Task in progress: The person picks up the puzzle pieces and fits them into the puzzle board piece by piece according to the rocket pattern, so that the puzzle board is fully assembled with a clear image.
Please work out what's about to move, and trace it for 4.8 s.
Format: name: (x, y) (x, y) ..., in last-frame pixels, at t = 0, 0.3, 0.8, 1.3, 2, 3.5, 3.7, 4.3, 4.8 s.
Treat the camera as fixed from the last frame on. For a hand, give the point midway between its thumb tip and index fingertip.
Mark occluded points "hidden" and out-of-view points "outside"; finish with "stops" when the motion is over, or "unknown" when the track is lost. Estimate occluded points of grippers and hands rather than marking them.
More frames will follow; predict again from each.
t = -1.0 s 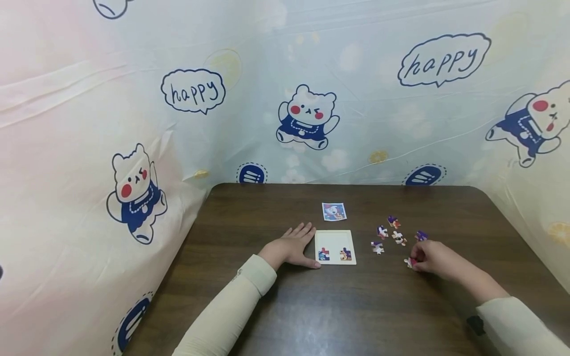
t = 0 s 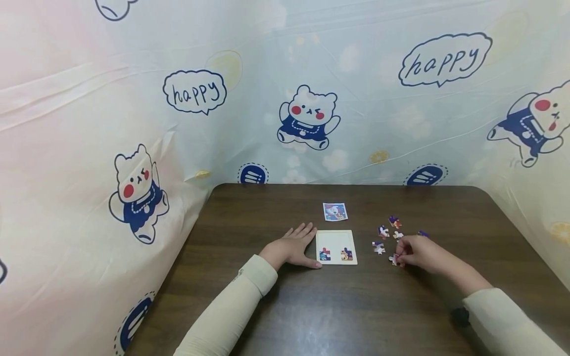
pink and white puzzle piece: (395, 259) (393, 257) (383, 251) (376, 247) (353, 245) (336, 242) stops
right hand: (391, 259) (388, 256) (379, 253) (372, 250) (344, 241) (326, 237) (330, 237) (332, 242) (329, 243)

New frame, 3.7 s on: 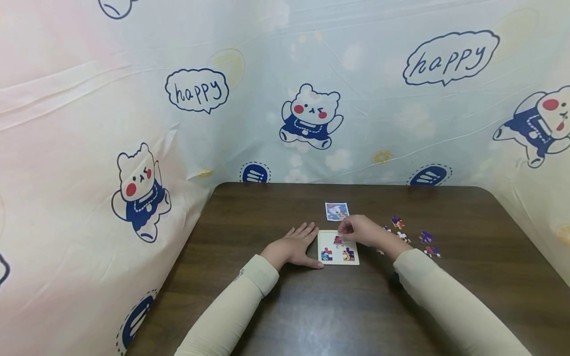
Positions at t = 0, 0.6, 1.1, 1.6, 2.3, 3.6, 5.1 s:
pink and white puzzle piece: (338, 241) (339, 242) (337, 242) (332, 241) (331, 240) (326, 237) (324, 237)
right hand: (332, 237) (334, 242) (331, 243) (326, 242) (326, 241) (320, 238) (320, 237)

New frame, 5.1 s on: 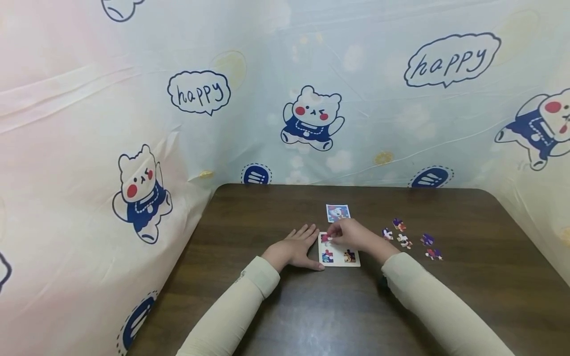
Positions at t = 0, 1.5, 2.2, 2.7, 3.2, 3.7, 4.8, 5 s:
right hand: (322, 239) (377, 218) (389, 218) (393, 223) (391, 226) (390, 226) (386, 220) (384, 220)

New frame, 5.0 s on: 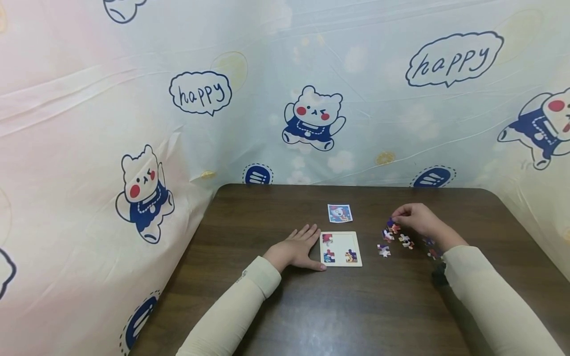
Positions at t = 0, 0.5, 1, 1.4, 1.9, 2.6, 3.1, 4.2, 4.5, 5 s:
purple and orange puzzle piece: (393, 226) (381, 233) (368, 245) (354, 251) (347, 254) (344, 256) (342, 255) stops
right hand: (386, 220) (372, 226) (355, 237) (342, 242) (332, 247) (336, 250) (335, 255) (328, 253) stops

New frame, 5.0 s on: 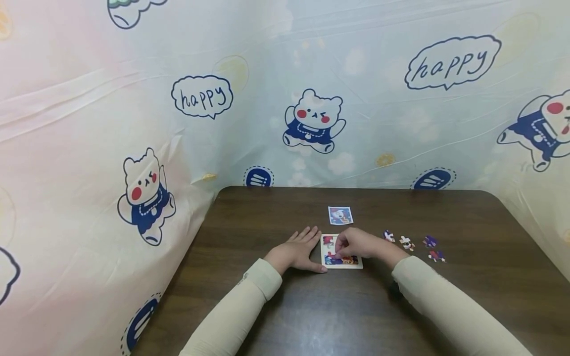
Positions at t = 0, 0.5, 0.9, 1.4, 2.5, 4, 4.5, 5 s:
right hand: (329, 256) (330, 257) (330, 257) (330, 257) (366, 230) (421, 239) stops

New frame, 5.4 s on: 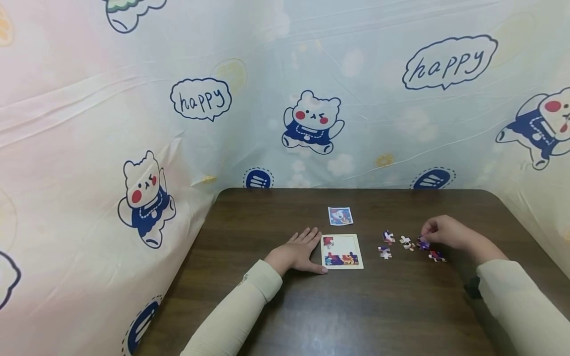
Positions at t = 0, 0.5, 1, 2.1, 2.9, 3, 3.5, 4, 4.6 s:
dark purple puzzle piece: (423, 243) (404, 239) (379, 240) (351, 242) stops
right hand: (415, 239) (396, 232) (371, 234) (342, 237) (339, 238) (339, 238) (337, 239) (338, 240) (348, 232)

